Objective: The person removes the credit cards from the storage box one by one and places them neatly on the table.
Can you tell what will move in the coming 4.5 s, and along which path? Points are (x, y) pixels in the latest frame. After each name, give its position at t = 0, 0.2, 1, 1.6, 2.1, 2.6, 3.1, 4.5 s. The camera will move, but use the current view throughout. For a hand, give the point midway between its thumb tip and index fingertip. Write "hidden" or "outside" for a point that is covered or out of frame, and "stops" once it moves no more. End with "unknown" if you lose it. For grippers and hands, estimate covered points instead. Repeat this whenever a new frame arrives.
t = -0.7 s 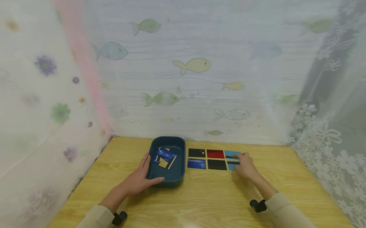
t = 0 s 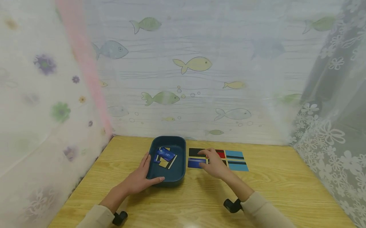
right hand: (197, 159) (188, 158) (170, 157) (164, 154) (165, 153) (167, 156) (167, 158) (166, 147)

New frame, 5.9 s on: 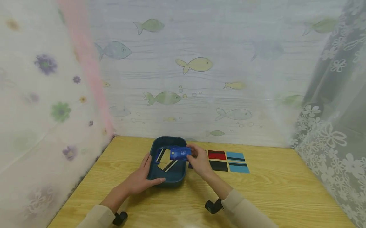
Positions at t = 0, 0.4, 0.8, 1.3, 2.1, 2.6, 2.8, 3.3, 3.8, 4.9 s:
blue VIP card: (181, 153) (185, 155) (194, 160) (199, 163) (201, 178) (204, 188) (203, 188) (202, 189) (206, 195) (207, 196)
left hand: (156, 165) (156, 166) (156, 169) (155, 168) (156, 169) (156, 177) (156, 177) (156, 177) (157, 184) (158, 184)
right hand: (185, 151) (190, 153) (197, 158) (202, 160) (205, 176) (206, 185) (206, 184) (205, 185) (209, 192) (178, 176)

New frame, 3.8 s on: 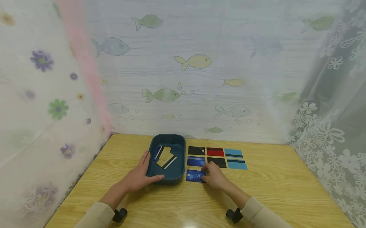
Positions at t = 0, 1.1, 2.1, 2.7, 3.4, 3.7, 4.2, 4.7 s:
right hand: (200, 174) (172, 157) (162, 152) (163, 150) (161, 156) (161, 156) (163, 152) (165, 151)

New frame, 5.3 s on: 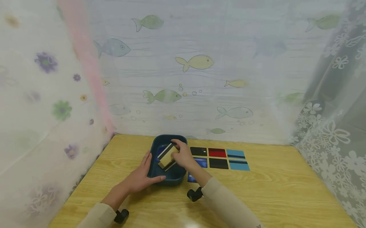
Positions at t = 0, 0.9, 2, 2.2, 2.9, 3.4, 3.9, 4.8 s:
gold card with black stripe: (169, 155) (183, 155) (204, 159) (210, 164) (220, 174) (221, 176) stops
right hand: (170, 147) (187, 150) (207, 155) (213, 160) (222, 170) (222, 173) (221, 175) (217, 171)

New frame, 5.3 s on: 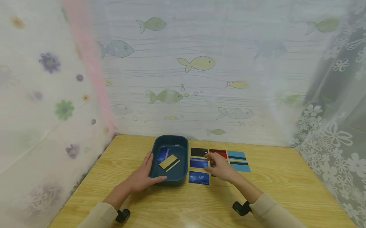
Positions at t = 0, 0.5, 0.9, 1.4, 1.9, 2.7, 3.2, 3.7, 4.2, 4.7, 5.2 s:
gold card with black and white stripes: (169, 163) (169, 163) (169, 163) (169, 163) (168, 163) (167, 163) (164, 162) (164, 159) (176, 156) (184, 156) (185, 156)
right hand: (203, 163) (192, 161) (182, 159) (171, 159) (165, 156) (166, 162) (166, 155) (166, 151) (178, 150) (186, 150) (189, 150)

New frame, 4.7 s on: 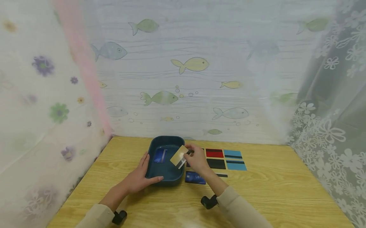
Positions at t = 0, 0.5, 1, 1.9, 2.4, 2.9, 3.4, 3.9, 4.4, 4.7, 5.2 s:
gold card with black and white stripes: (180, 156) (181, 156) (184, 156) (199, 160) (213, 163) (229, 171) (241, 178) stops
right hand: (182, 150) (185, 150) (187, 152) (201, 155) (216, 159) (232, 166) (243, 173) (242, 174) (241, 176) (240, 176) (236, 170)

